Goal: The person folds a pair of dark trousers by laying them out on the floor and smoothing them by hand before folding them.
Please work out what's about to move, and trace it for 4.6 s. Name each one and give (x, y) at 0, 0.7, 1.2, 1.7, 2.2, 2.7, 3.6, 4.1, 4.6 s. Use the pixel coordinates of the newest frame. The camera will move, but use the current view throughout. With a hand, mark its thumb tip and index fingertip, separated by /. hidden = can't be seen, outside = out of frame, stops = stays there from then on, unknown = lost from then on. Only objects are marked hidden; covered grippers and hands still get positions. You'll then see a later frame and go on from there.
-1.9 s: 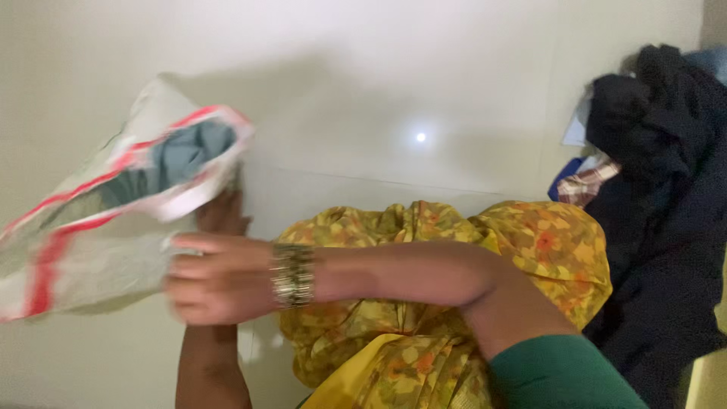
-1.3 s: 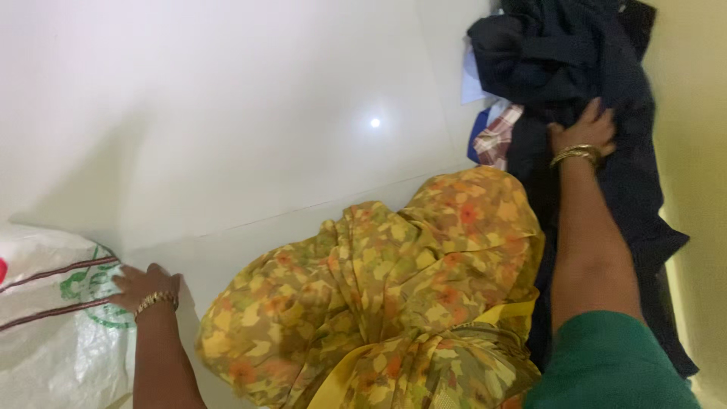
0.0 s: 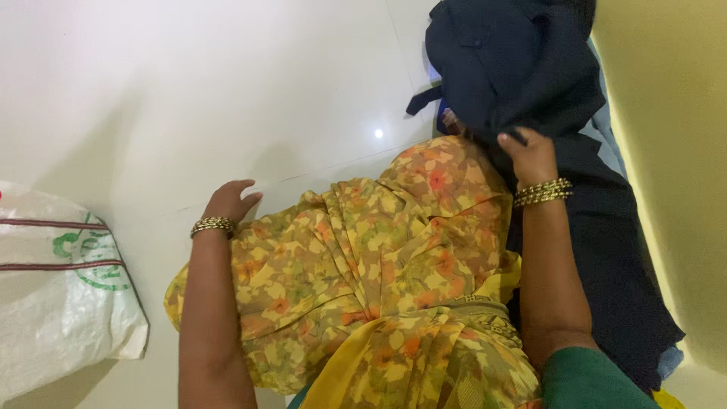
dark navy trousers: (551, 131) (583, 254) (479, 244) (408, 233) (343, 202) (273, 206) (322, 201) (330, 169) (238, 130)
left hand: (259, 195)/(250, 182) (316, 193)/(316, 182) (309, 195)/(295, 180) (256, 186)/(234, 171) (171, 156)/(148, 148) (76, 195)/(54, 197) (269, 156)/(280, 128) (261, 138)/(268, 133) (142, 158)/(124, 150)
right hand: (498, 136)/(504, 129) (353, 232)/(347, 223) (344, 343)/(332, 329) (436, 111)/(445, 103) (406, 33)/(410, 33) (187, 105)/(172, 83) (536, 264)/(537, 209) (571, 180)/(580, 164) unknown

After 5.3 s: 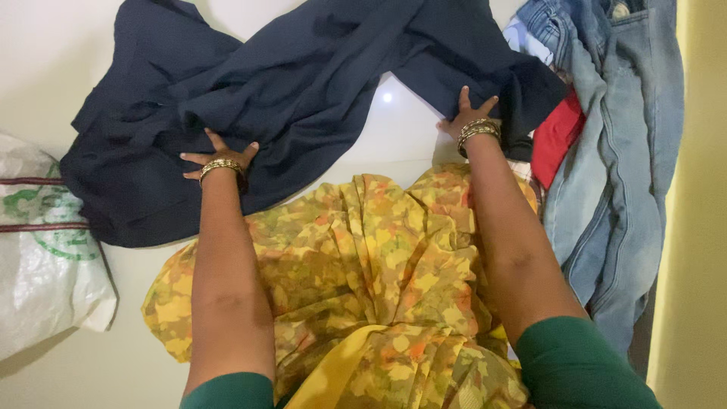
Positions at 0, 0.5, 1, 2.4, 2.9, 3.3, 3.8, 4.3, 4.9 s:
dark navy trousers: (284, 102) (258, 60) (250, 39) (259, 40) (257, 20) (269, 65) (234, 116) (205, 130) (218, 123)
left hand: (259, 145)/(206, 128) (216, 95)/(164, 81) (189, 89)/(148, 68) (327, 94)/(319, 67) (307, 30)/(312, 20) (320, 194)/(324, 195) (330, 173)/(315, 156) (346, 199)/(325, 176) (346, 207)/(346, 189)
right hand: (437, 128)/(466, 87) (431, 57)/(454, 24) (443, 32)/outside (453, 70)/(455, 51) outside (351, 107)/(391, 70) (384, 217)/(364, 193) (376, 259)/(363, 268) (408, 152)/(400, 128)

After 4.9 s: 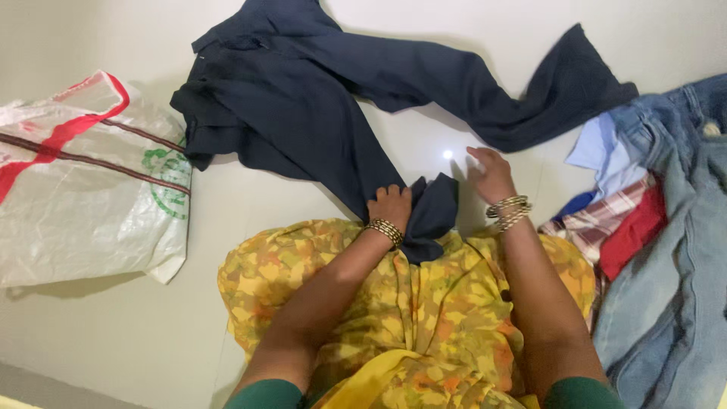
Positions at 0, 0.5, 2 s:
dark navy trousers: (324, 108) (341, 64) (354, 72)
left hand: (405, 204)/(408, 190) (396, 134)/(411, 111) (449, 239)/(463, 211)
right hand: (470, 170)/(468, 149) (388, 82)/(392, 53) (457, 184)/(463, 160)

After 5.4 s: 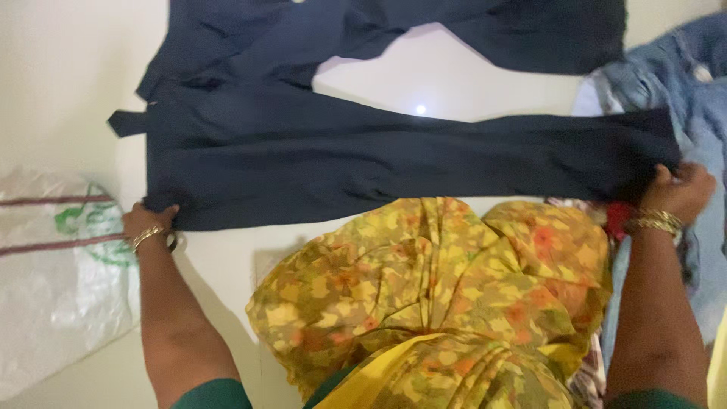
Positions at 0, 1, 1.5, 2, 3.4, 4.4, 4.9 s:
dark navy trousers: (341, 131) (348, 130) (350, 112) (362, 126) (334, 110) (352, 106) (358, 106)
left hand: (179, 209)/(143, 209) (139, 187)/(95, 153) (25, 96)/(14, 71) (94, 214)/(108, 212) outside (351, 147)/(336, 113) (326, 153)/(311, 120)

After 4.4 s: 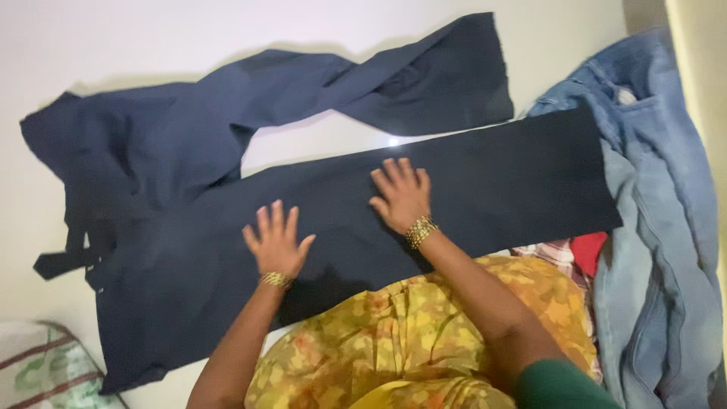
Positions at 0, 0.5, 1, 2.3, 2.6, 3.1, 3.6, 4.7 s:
dark navy trousers: (307, 199) (313, 197) (305, 200) (308, 186) (306, 189) (282, 211) (259, 200) (292, 186)
left hand: (314, 238)/(293, 208) (292, 244)/(271, 216) (309, 249)/(287, 225) (311, 240)/(293, 216) (306, 241)/(286, 219) (313, 204)/(328, 181) (298, 109)/(320, 90) (350, 153)/(334, 136)
right hand: (373, 203)/(378, 174) (421, 188)/(426, 161) (520, 179)/(535, 160) (537, 134)/(525, 135) (492, 152)/(492, 151) (385, 233)/(352, 212) (445, 155)/(445, 128) (450, 152)/(465, 127)

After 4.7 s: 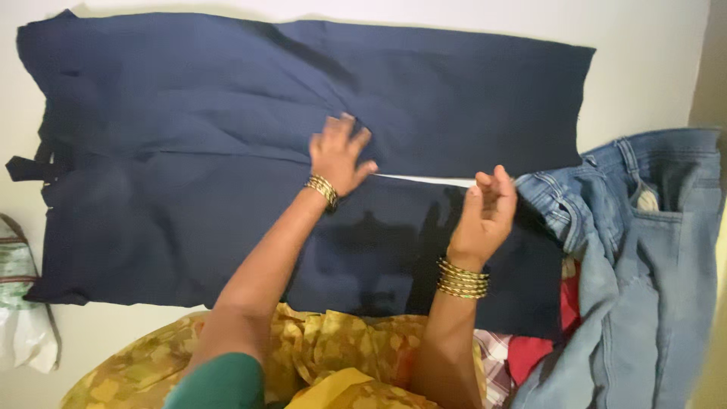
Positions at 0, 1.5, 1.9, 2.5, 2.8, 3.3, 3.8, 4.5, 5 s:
dark navy trousers: (301, 165) (310, 178) (316, 175) (308, 179) (307, 177) (323, 185) (322, 184) (319, 165) (319, 165)
left hand: (371, 152)/(360, 129) (273, 52)/(274, 37) (259, 10)/(240, 12) (147, 40)/(145, 24) (160, 44)/(155, 43) (101, 77)/(51, 54) (79, 15)/outside (251, 107)/(230, 73) (294, 106)/(252, 70)
right hand: (473, 187)/(497, 167) (394, 196)/(423, 166) (396, 196)/(424, 166) (407, 198)/(435, 167) (411, 199)/(439, 173) (418, 207)/(447, 181) (413, 202)/(440, 176) (407, 172)/(428, 148) (382, 79)/(393, 43)

